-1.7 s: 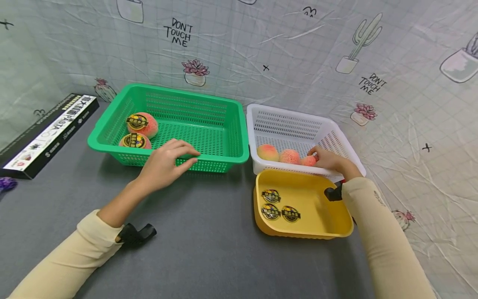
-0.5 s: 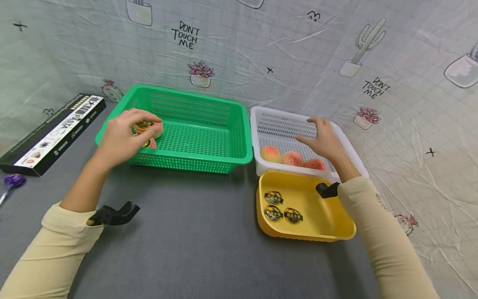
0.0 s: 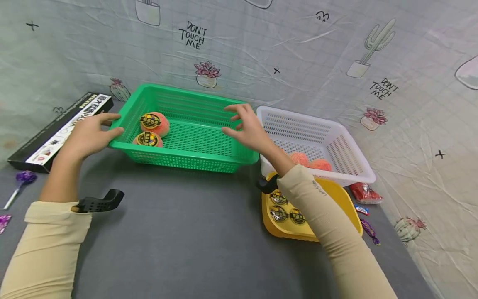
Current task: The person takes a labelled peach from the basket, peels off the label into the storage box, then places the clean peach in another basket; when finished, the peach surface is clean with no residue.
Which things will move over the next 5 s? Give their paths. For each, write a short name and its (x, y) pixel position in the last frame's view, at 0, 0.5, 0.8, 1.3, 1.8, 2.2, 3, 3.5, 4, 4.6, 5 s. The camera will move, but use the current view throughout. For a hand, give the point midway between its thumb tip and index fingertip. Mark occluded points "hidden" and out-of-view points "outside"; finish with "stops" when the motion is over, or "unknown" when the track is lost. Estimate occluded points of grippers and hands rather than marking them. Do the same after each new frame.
pink peach: (149, 142) (149, 142) (149, 142) (146, 143) (154, 138) (185, 133) (223, 225) stops
round black and yellow label: (147, 140) (147, 140) (147, 140) (147, 141) (161, 134) (196, 128) (228, 221) (231, 221) (232, 220) (231, 219) (263, 193)
left hand: (119, 121) (119, 122) (118, 123) (119, 124) (119, 124) (120, 124) (182, 149) (210, 196) (225, 216) (222, 221) (221, 222)
right hand: (222, 120) (163, 139) (147, 140) (141, 142) (153, 136) (186, 132) (221, 222) (225, 222) (241, 238) (240, 227) (272, 206)

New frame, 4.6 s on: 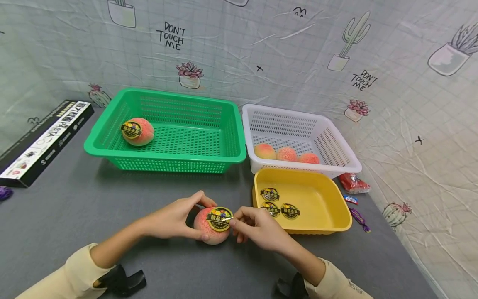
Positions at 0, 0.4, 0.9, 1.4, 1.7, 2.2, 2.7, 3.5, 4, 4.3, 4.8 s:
pink peach: (212, 226) (212, 226) (212, 226) (212, 226) (212, 226) (212, 226) (213, 226) (275, 130) (275, 136) (274, 138) (274, 141)
round black and yellow label: (220, 219) (250, 191) (292, 195) (291, 198) stops
left hand: (210, 223) (210, 223) (209, 224) (210, 224) (207, 223) (164, 158) (154, 157) stops
right hand: (229, 227) (260, 203) (299, 200) (300, 198) (278, 185) (210, 220) (207, 227) (273, 128) (274, 132) (272, 136) (273, 137)

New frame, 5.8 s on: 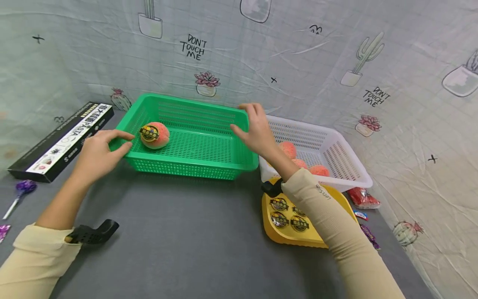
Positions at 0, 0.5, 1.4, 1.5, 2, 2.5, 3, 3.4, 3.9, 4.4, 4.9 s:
pink peach: (155, 135) (155, 135) (151, 142) (152, 143) (171, 133) (208, 186) (219, 229) (223, 230) stops
round black and yellow label: (149, 133) (149, 133) (148, 140) (149, 142) (171, 125) (212, 175) (222, 224) (229, 227) (235, 234) (234, 232) (269, 218)
left hand: (130, 140) (119, 135) unknown
right hand: (233, 116) (157, 133) (146, 139) (146, 141) (168, 131) (207, 180) (215, 230) (221, 228) (231, 236) (241, 244) (280, 227)

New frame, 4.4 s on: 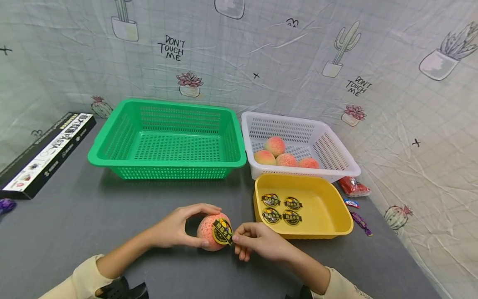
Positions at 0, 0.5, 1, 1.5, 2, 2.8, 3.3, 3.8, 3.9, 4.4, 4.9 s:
pink peach: (214, 232) (214, 232) (214, 232) (214, 231) (214, 231) (213, 235) (263, 175) (301, 141) (302, 144) (294, 151) (296, 152)
round black and yellow label: (223, 232) (256, 214) (314, 213) (311, 217) stops
left hand: (213, 229) (213, 230) (213, 230) (213, 230) (208, 219) (163, 167) (161, 167) (162, 167) (162, 167) (162, 168) (155, 164)
right hand: (230, 243) (267, 221) (320, 217) (317, 218) (282, 199) (206, 240) (254, 179) (298, 139) (299, 142) (292, 148) (305, 142)

